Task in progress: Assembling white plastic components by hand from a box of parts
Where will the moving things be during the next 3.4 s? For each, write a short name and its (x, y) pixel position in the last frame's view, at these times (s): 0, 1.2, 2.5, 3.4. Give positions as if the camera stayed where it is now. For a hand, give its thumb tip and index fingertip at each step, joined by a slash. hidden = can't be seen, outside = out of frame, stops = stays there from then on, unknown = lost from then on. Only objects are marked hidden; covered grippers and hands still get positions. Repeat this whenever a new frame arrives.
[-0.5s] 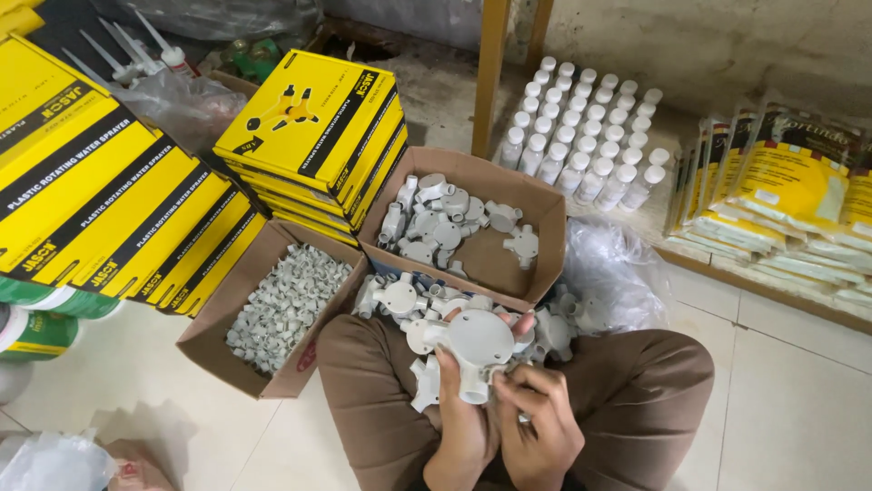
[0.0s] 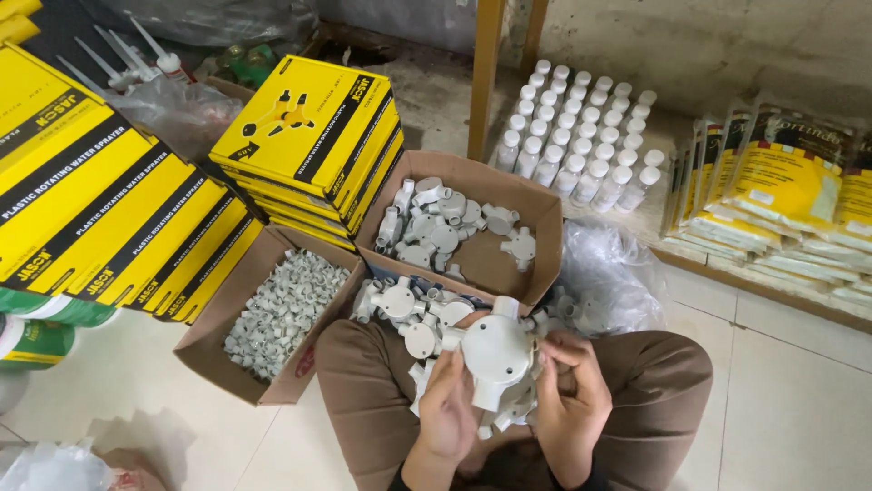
white round plastic junction box: (496, 351) (463, 365) (508, 403) (502, 344)
left hand: (464, 356)/(477, 321) (452, 357)/(478, 314) (493, 373)/(525, 393) (499, 355)/(495, 309)
right hand: (542, 355)/(537, 345) (505, 387)/(492, 395) (532, 377)/(521, 354) (531, 351)/(531, 335)

